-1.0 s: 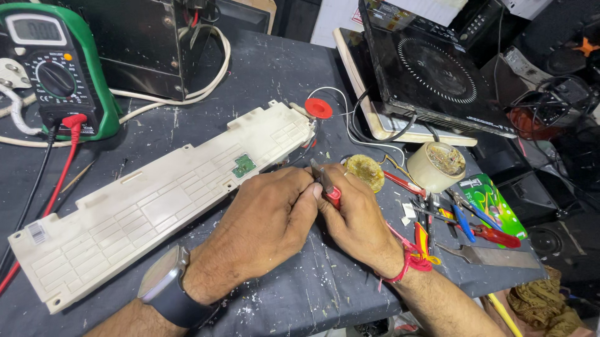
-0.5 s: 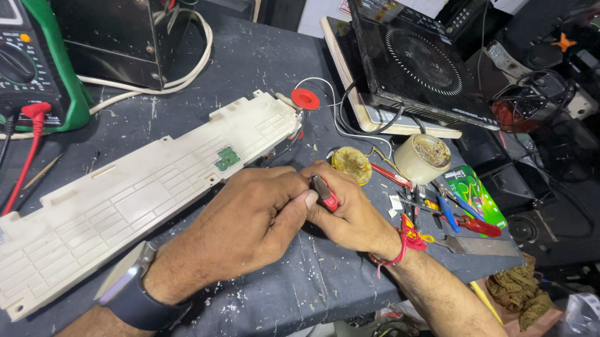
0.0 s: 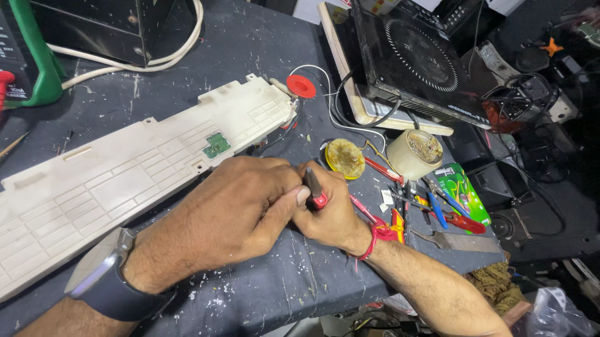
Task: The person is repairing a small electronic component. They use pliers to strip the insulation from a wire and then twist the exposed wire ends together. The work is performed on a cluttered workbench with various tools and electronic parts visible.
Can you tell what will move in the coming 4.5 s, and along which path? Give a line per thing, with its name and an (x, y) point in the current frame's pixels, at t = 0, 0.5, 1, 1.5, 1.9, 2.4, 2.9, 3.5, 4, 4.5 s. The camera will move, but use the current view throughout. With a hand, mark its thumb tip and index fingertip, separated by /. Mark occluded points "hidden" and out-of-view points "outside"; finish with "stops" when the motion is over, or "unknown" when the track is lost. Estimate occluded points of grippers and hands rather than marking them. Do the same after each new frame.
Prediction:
red-handled pliers: (316, 190) (315, 177) (345, 162) (340, 165) (335, 167) (380, 158) (404, 184) stops
small black electronic component: hidden hidden (321, 183) (312, 179) (313, 174) (290, 143) (300, 181) (298, 188) (297, 190) (306, 194)
left hand: (302, 197)/(291, 204) (309, 186)/(309, 183) (314, 197)/(319, 184) (309, 195)/(313, 178) (309, 191)/(315, 174) (290, 158)/(291, 146) (300, 195)/(285, 189) (293, 201)/(287, 190) (291, 204)/(287, 196) (298, 206)/(303, 194)
right hand: (289, 193)/(300, 189) (301, 188)/(308, 159) (325, 164)/(326, 133) (335, 166)/(337, 135) (339, 172)/(333, 141) (372, 168)/(382, 145) (385, 201)/(429, 179) (305, 194)/(305, 185) (306, 193)/(310, 190) (312, 199)/(317, 196)

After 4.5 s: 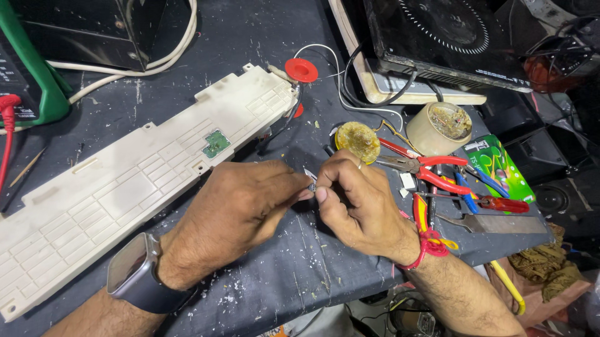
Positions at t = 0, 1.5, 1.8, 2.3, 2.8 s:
small black electronic component: (312, 186) (314, 176) (312, 176) (306, 179) (341, 153)
left hand: (302, 201)/(307, 188) (307, 188)/(307, 178) (306, 188)/(306, 177) (302, 189)/(294, 185) (291, 206)/(282, 201)
right hand: (320, 191)/(325, 187) (328, 173)/(315, 168) (324, 177)/(315, 168) (318, 182)/(309, 173) (349, 158)/(347, 147)

